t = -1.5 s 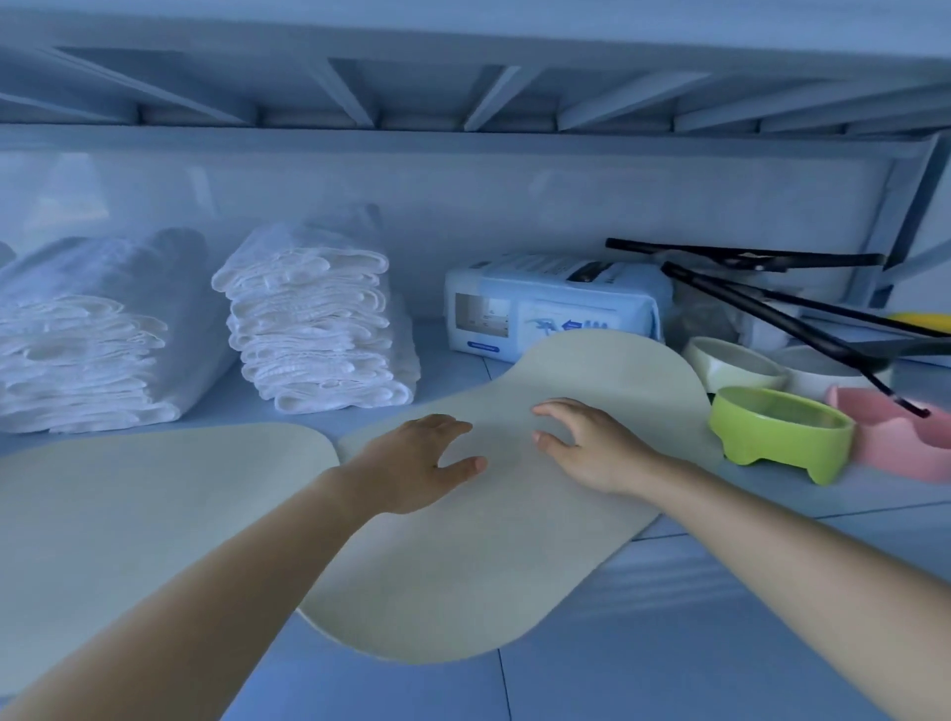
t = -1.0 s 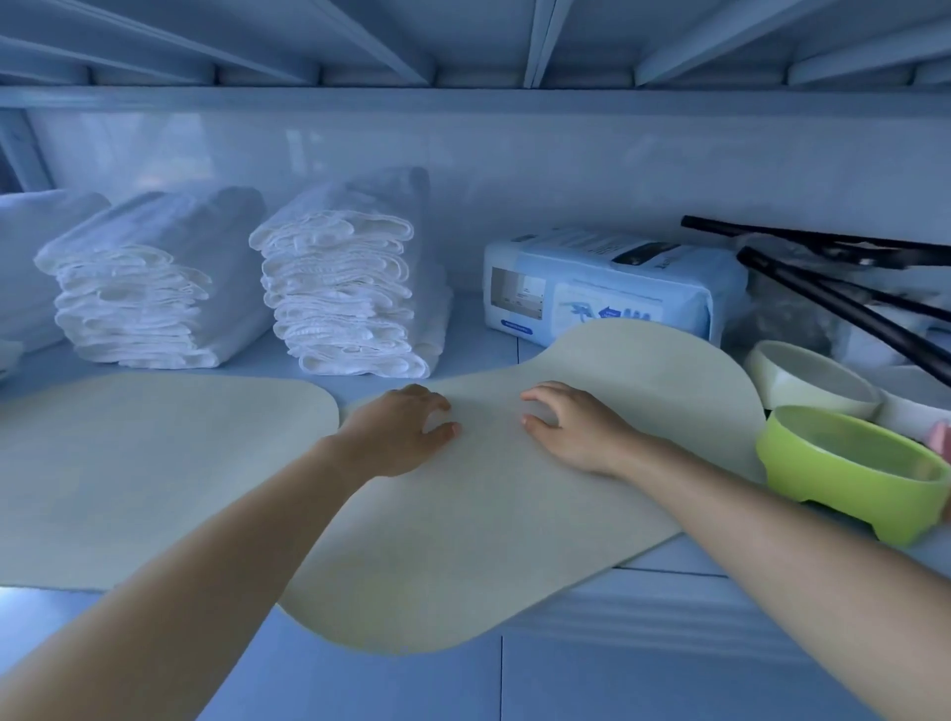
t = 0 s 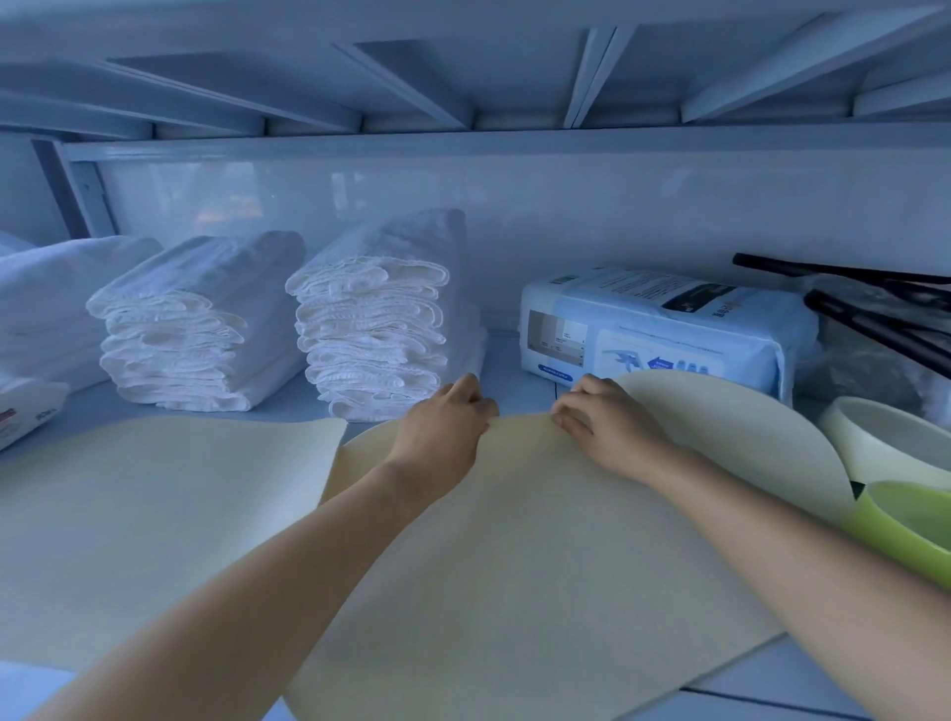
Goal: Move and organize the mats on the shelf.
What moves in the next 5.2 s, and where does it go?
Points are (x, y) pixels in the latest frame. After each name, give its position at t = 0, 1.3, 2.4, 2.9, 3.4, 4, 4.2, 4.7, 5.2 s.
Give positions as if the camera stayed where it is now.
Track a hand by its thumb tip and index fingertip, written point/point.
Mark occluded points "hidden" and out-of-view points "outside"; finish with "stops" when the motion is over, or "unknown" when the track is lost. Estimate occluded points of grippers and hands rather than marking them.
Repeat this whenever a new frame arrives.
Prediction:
cream cloud-shaped mat: (542, 543) (569, 559) (561, 548) (561, 554) (550, 554) (504, 546) (469, 537) (466, 535) (455, 542)
left hand: (476, 415)/(487, 412) (528, 442)/(542, 420) (519, 560)/(515, 498) (426, 533)/(440, 501) (370, 511)/(379, 450) (315, 425)/(355, 400) (291, 416)/(329, 398) (429, 483)/(450, 452) (456, 530)/(490, 484)
right hand: (555, 413)/(552, 415) (671, 460)/(653, 453) (608, 550)/(605, 492) (555, 555)/(542, 499) (486, 522)/(482, 472) (468, 492)/(468, 450) (448, 487)/(449, 447) (538, 518)/(551, 478) (525, 544)/(563, 497)

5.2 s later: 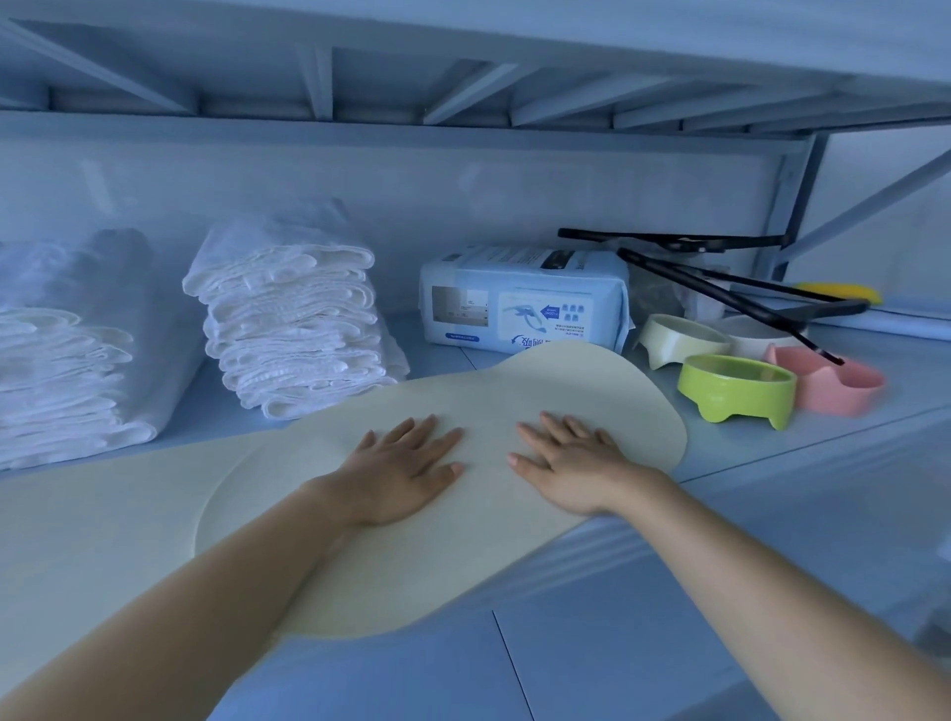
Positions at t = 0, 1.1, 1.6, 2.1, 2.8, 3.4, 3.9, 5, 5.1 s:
cream cloud-shaped mat: (453, 479) (455, 489) (460, 480) (443, 475) (441, 471) (463, 461) (478, 468) (450, 498) (452, 497)
left hand: (457, 465)/(464, 426) (387, 403)/(373, 385) (388, 376)/(379, 378) (420, 398)/(427, 364) (493, 468)/(503, 452) (545, 498)/(541, 454) (535, 501)/(552, 468) (486, 430)/(468, 394) (490, 433)/(471, 396)
right hand: (510, 458)/(517, 422) (485, 380)/(478, 365) (501, 354)/(506, 359) (517, 381)/(509, 342) (554, 442)/(542, 433) (589, 467)/(561, 437) (598, 471)/(573, 451) (512, 413)/(505, 385) (515, 414)/(509, 386)

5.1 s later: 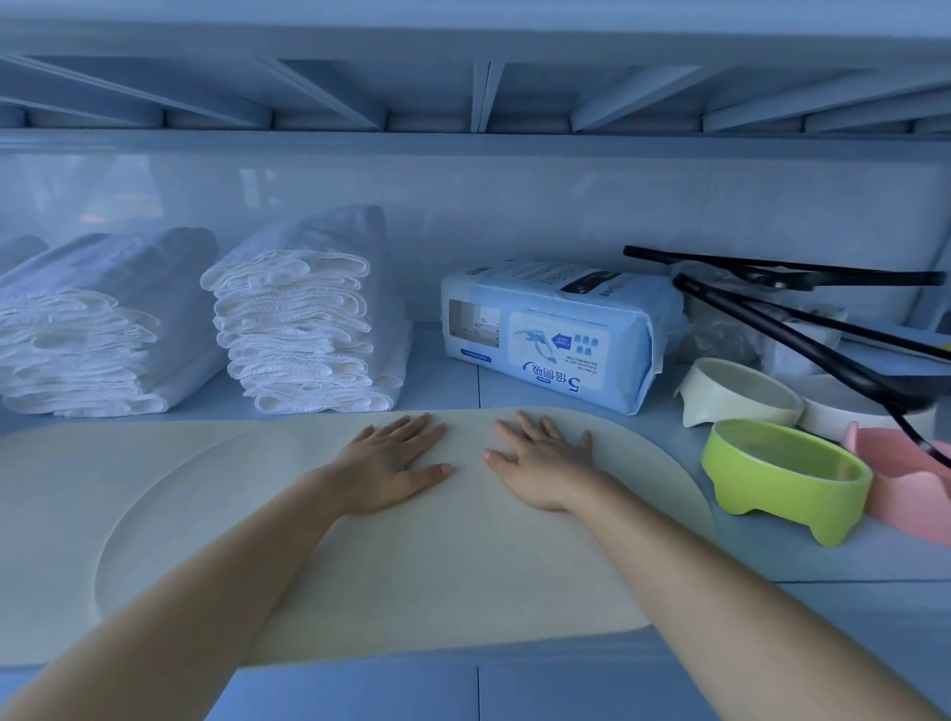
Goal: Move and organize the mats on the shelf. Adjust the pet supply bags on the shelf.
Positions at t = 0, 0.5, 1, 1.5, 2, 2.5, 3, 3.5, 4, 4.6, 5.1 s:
cream cloud-shaped mat: (413, 523) (410, 533) (420, 500) stops
light blue pet pad bag: (560, 333) (560, 333) (560, 333) (548, 330) (553, 330) (557, 331) (551, 334) (532, 335) (512, 335) stops
left hand: (446, 465)/(446, 421) (450, 463)/(450, 430) (478, 392)/(489, 359) (561, 361)/(575, 302) (657, 354)/(658, 313) (642, 356)/(647, 337) (572, 342)/(592, 344) (484, 337)/(516, 335) (444, 351)/(488, 340) (468, 376)/(469, 355) (469, 362)/(477, 368)
right hand: (487, 450)/(499, 416) (498, 449)/(512, 416) (580, 343)/(588, 290) (619, 356)/(623, 287) (674, 351)/(677, 282) (672, 362)/(671, 299) (655, 367)/(650, 304) (646, 354)/(639, 297) (600, 352)/(601, 295) (593, 356)/(579, 309) (592, 364)/(578, 315)

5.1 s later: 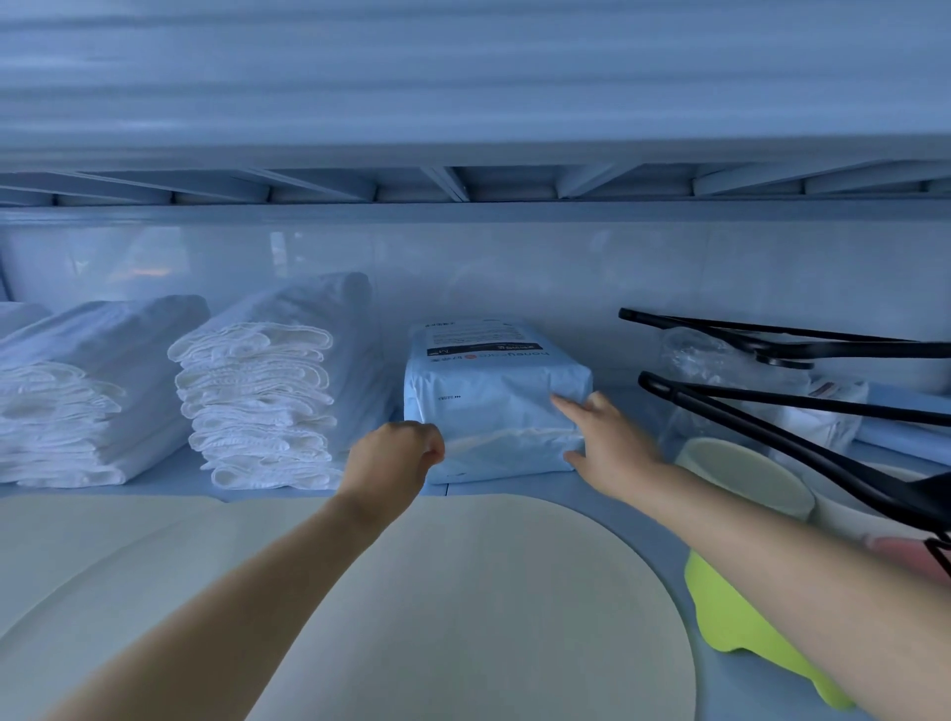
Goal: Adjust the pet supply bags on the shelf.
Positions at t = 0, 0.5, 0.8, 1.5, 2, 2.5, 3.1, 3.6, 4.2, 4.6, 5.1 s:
light blue pet pad bag: (493, 401) (498, 398) (494, 393) (474, 361) (444, 361) (450, 345) (457, 343) (458, 345) (452, 339) stops
left hand: (429, 441)/(438, 447) (428, 411)/(440, 417) (424, 399)/(433, 409) (376, 442)/(377, 367) (315, 390)/(320, 335) (299, 383)/(378, 308) (386, 392)/(392, 324) (378, 430)/(402, 364) (411, 464)/(424, 433) (403, 464)/(422, 422) (402, 470)/(417, 420)
right hand: (567, 445)/(552, 389) (531, 461)/(552, 368) (515, 464)/(553, 363) (499, 441)/(496, 371) (465, 374)/(475, 322) (474, 377)/(457, 295) (454, 386)/(454, 315) (458, 436)/(459, 367) (465, 445)/(457, 400) (468, 455)/(461, 413) (475, 459)/(471, 420)

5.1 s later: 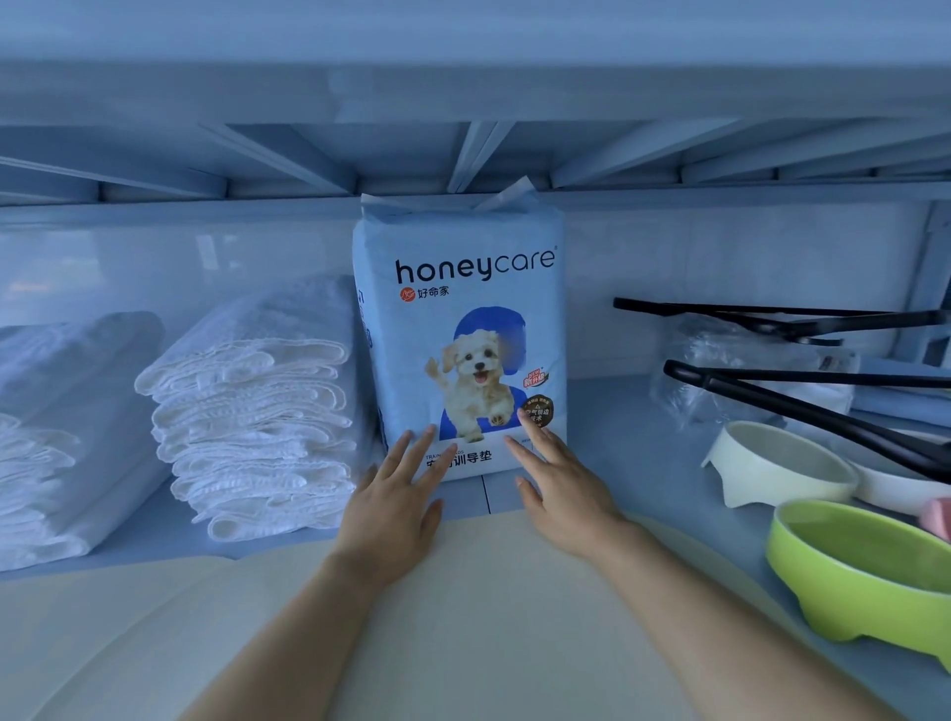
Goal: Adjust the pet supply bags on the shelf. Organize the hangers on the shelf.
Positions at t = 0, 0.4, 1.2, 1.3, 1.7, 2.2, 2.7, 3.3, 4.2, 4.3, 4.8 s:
black clothes hanger: (832, 419) (832, 419) (832, 419) (850, 424) (838, 429) (828, 426) (892, 397) outside outside outside outside
folded blue polka-dot mat: (902, 394) (902, 394) (902, 394) (902, 394) (902, 394) (902, 394) (902, 394) (902, 394) (902, 394) (902, 394) outside
left hand: (441, 493)/(452, 436) (465, 477)/(473, 423) (825, 438)/(835, 400) (842, 433)/(853, 399) (879, 456)/(893, 430) (839, 443)/(863, 393) (855, 387)/(887, 350) outside outside outside outside
right hand: (519, 471)/(507, 429) (555, 419)/(545, 380) outside/(914, 396) outside/(950, 409) outside/(932, 424) outside/(949, 442) outside outside outside outside outside

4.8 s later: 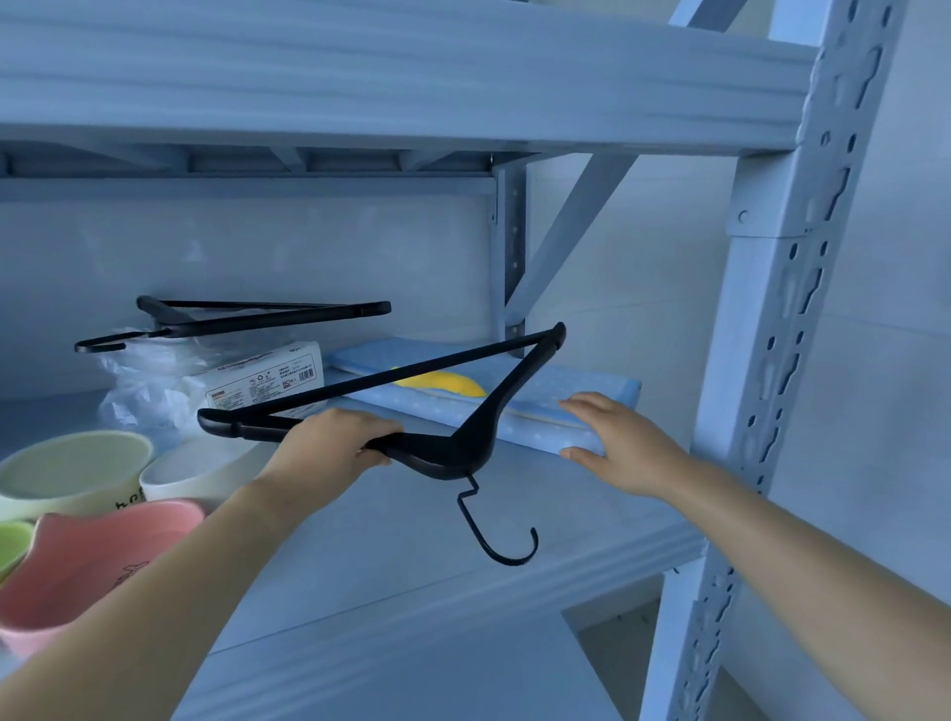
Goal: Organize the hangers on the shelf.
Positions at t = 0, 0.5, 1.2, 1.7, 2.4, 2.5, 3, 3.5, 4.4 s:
black clothes hanger: (416, 416) (398, 422) (387, 420) (399, 434) (438, 444) (435, 442) (436, 441) (449, 457) (469, 440)
folded blue polka-dot mat: (490, 394) (488, 407) (479, 441) (484, 473) (478, 481) stops
left hand: (390, 448)/(398, 447) (378, 460)/(386, 459) (363, 461)/(375, 450) (365, 473)/(381, 457) (413, 471)/(427, 452) (412, 471)/(424, 451) (407, 464)/(419, 445) (420, 478)/(434, 458) (332, 406)/(352, 388)
right hand: (563, 445)/(559, 395) (551, 476)/(538, 428) (548, 470)/(518, 470) (553, 463)/(521, 457) (493, 457)/(478, 439) (486, 458)/(475, 437) (482, 452)/(475, 433) (501, 473)/(489, 449) (419, 393)/(414, 374)

